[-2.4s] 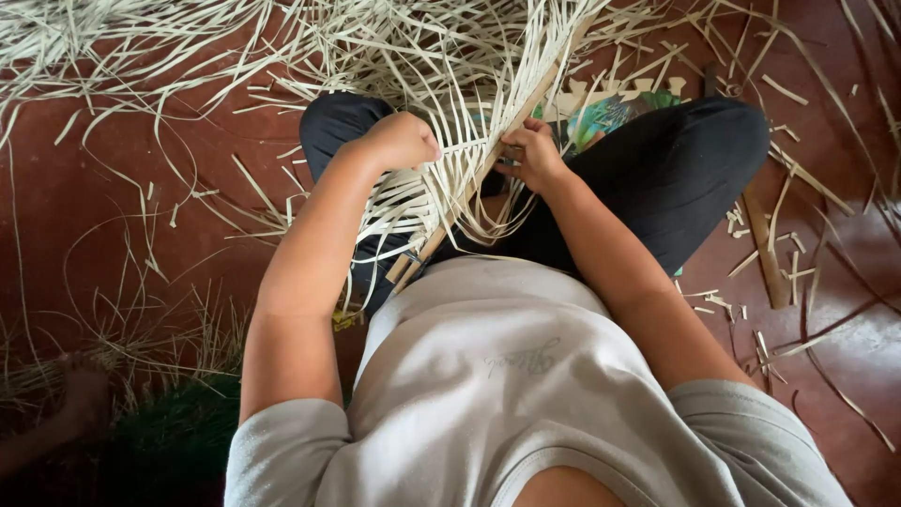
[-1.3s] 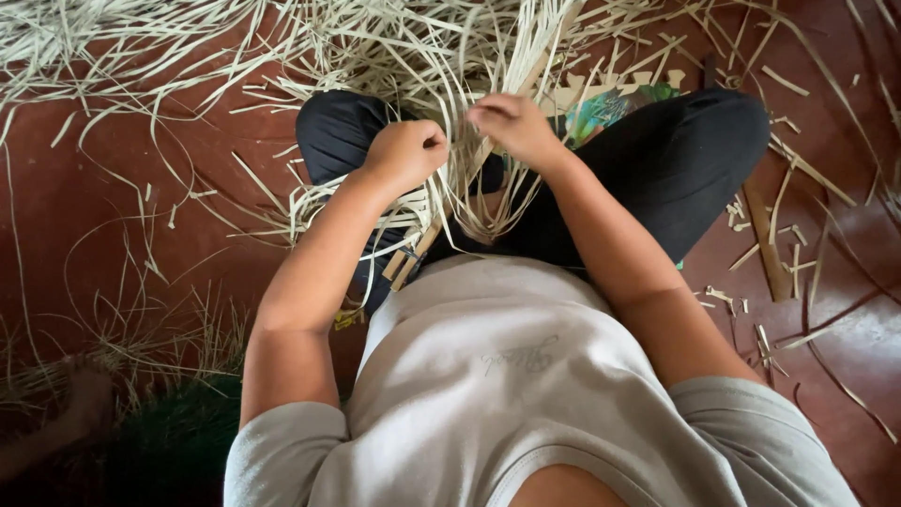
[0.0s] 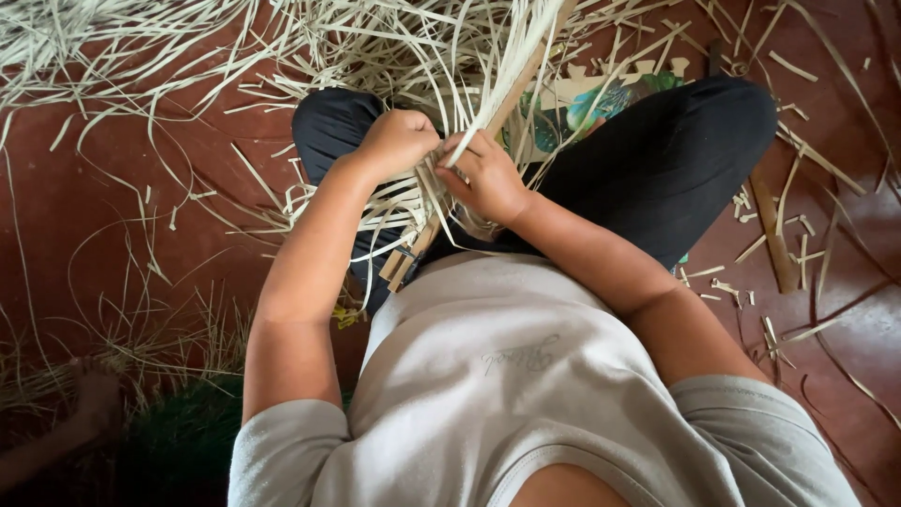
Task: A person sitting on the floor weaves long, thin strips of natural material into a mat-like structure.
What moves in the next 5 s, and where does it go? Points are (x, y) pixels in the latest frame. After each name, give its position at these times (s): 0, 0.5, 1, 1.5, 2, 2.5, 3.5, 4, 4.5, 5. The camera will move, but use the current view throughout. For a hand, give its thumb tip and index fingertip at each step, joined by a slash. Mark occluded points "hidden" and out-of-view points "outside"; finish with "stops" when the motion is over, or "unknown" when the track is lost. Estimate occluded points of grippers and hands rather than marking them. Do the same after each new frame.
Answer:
left hand: (438, 139)/(427, 152) (430, 143)/(423, 151) (435, 143)/(435, 150) (437, 140)/(436, 150) (444, 144)/(435, 147) (441, 147)/(433, 150) (442, 133)/(427, 148) (444, 136)/(429, 142) (450, 142)/(441, 141) (449, 135)/(445, 139)
right hand: (436, 170)/(438, 167) (480, 100)/(480, 112) (446, 170)/(467, 185) (455, 154)/(456, 163) (484, 38)/(491, 38) (461, 111)/(459, 119) (458, 166)/(464, 178) (464, 111)/(459, 121) (470, 121)/(468, 130) (459, 176)/(472, 178)

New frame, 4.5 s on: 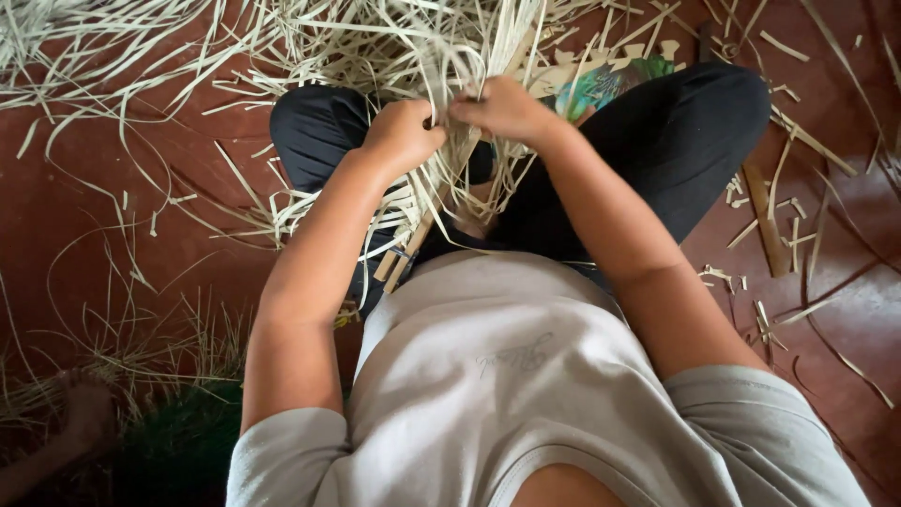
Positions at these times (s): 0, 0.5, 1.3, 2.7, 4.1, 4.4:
left hand: (435, 134)/(426, 133) (434, 127)/(431, 131) (436, 129)/(424, 130) (445, 135)/(427, 136) (440, 153)/(426, 161) (437, 153)/(421, 165)
right hand: (455, 112)/(454, 122) (447, 170)/(460, 170) (461, 165)/(458, 168) (470, 121)/(473, 115) (495, 26)/(487, 38) (461, 134)/(463, 139)

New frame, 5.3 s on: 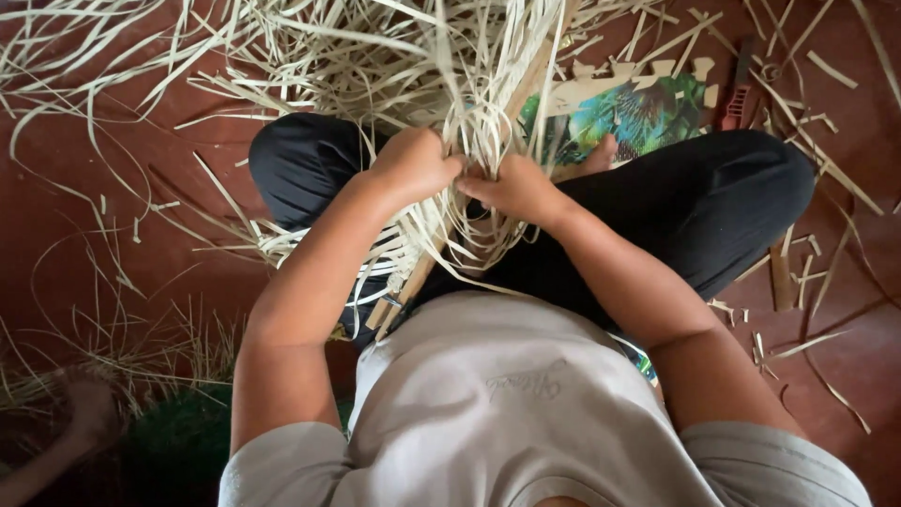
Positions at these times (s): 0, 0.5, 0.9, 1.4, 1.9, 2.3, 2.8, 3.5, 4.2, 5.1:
pale strip weaving on wooden clamp: (467, 172) (469, 175) (468, 178) (469, 175) (473, 172) (471, 164) (476, 167) (472, 171) (479, 156) (468, 157)
left hand: (460, 165)/(433, 175) (454, 175)/(431, 176) (454, 167)/(447, 172) (462, 163)/(455, 169) (460, 164)/(446, 163) (468, 106)/(463, 107) unknown
right hand: (464, 188)/(475, 197) (482, 92)/(480, 118) (477, 149)/(479, 157) (478, 177)/(493, 173) unknown

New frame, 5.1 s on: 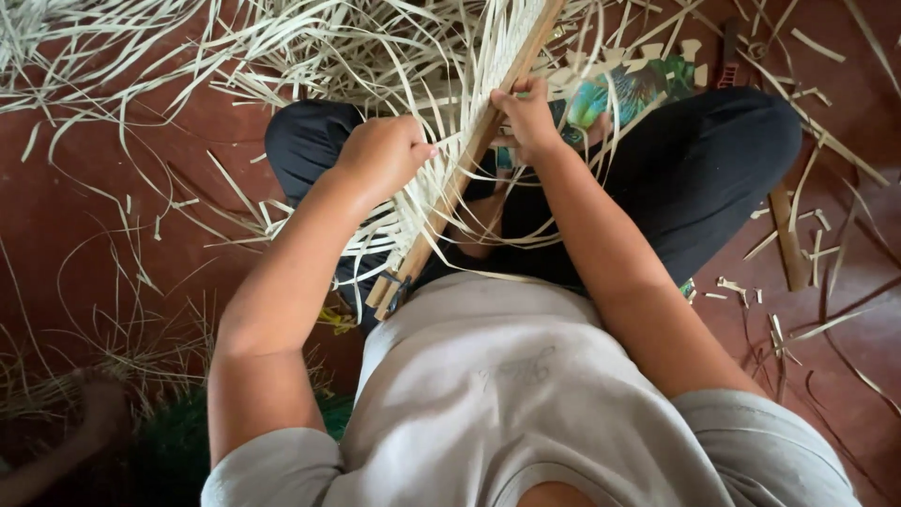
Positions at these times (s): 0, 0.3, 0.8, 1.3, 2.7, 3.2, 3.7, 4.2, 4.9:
pale strip weaving on wooden clamp: (467, 144) (462, 146) (461, 145) (468, 145) (449, 145) (456, 142) (459, 145) stops
left hand: (430, 151)/(410, 159) (416, 164)/(399, 172) (399, 162)/(393, 172) (408, 158)/(404, 158) (400, 147)/(399, 154) (410, 150)/(408, 147) (408, 151)/(401, 154) (406, 145)/(406, 150) (412, 132)/(392, 156)
right hand: (495, 95)/(515, 88) (498, 108)/(515, 103) (502, 100)/(520, 92) (417, 142)/(421, 135) (424, 115)/(434, 119) (432, 151)/(432, 159) (410, 76)/(416, 74) (417, 149)/(428, 143) (428, 159)/(450, 152)

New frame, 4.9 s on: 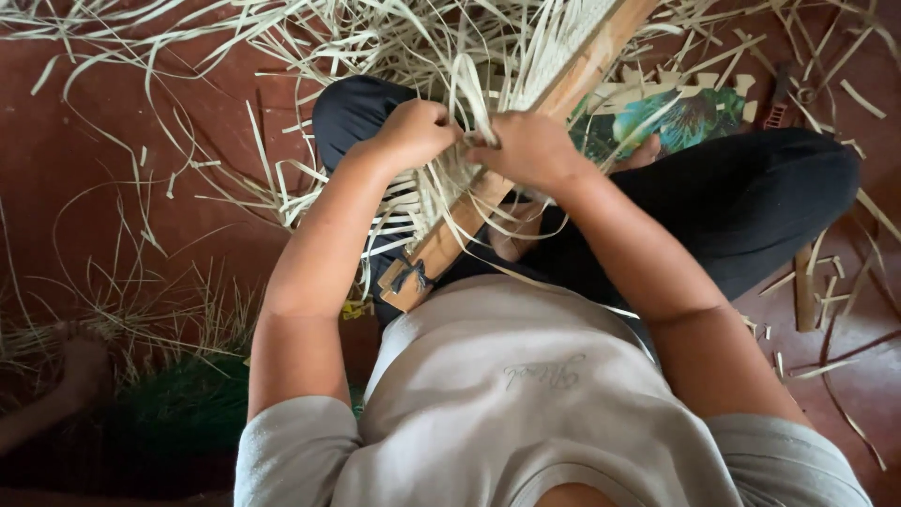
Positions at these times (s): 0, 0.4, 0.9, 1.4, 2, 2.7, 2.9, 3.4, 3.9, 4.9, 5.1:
left hand: (459, 121)/(436, 142) (459, 130)/(446, 133) (462, 129)/(445, 133) (463, 127)/(456, 135) (463, 127)/(446, 143) (469, 131)/(464, 127) (466, 131)/(464, 134) (476, 122)/(465, 126) (479, 123)/(464, 131) (478, 130)/(470, 128) (479, 130)/(461, 132)
right hand: (474, 150)/(495, 147) (481, 104)/(484, 115) (481, 111)/(486, 127) (478, 156)/(479, 151) (485, 156)/(496, 162) (485, 102)/(494, 116) (497, 116)/(504, 115) (505, 118)/(511, 132) (492, 146)/(518, 175) (506, 92)/(510, 102) (502, 109)/(510, 120)

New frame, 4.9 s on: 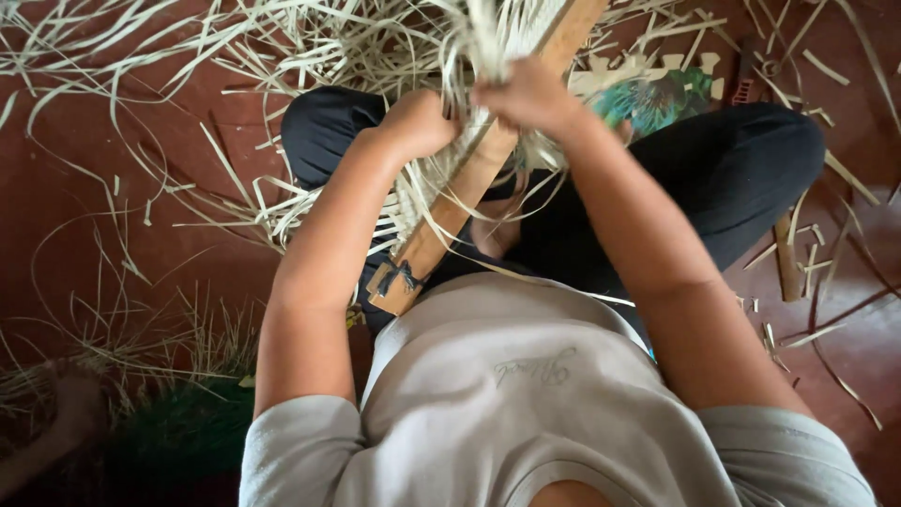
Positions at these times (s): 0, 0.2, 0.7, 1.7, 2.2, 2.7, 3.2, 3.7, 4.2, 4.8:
left hand: (451, 130)/(443, 128) (452, 130)/(435, 134) (455, 126)/(447, 137) (470, 127)/(454, 124) (472, 85)/(456, 95) outside (446, 247)/(454, 238) (428, 282)/(435, 262) (471, 180)/(444, 142) (459, 167)/(440, 161)
right hand: (474, 90)/(479, 100) (472, 107)/(480, 118) (491, 110)/(492, 103) outside (505, 183)/(520, 189) (528, 127)/(555, 92) (516, 102)/(559, 66) (515, 149)/(518, 150) (509, 135)/(511, 127) (520, 120)/(512, 111)

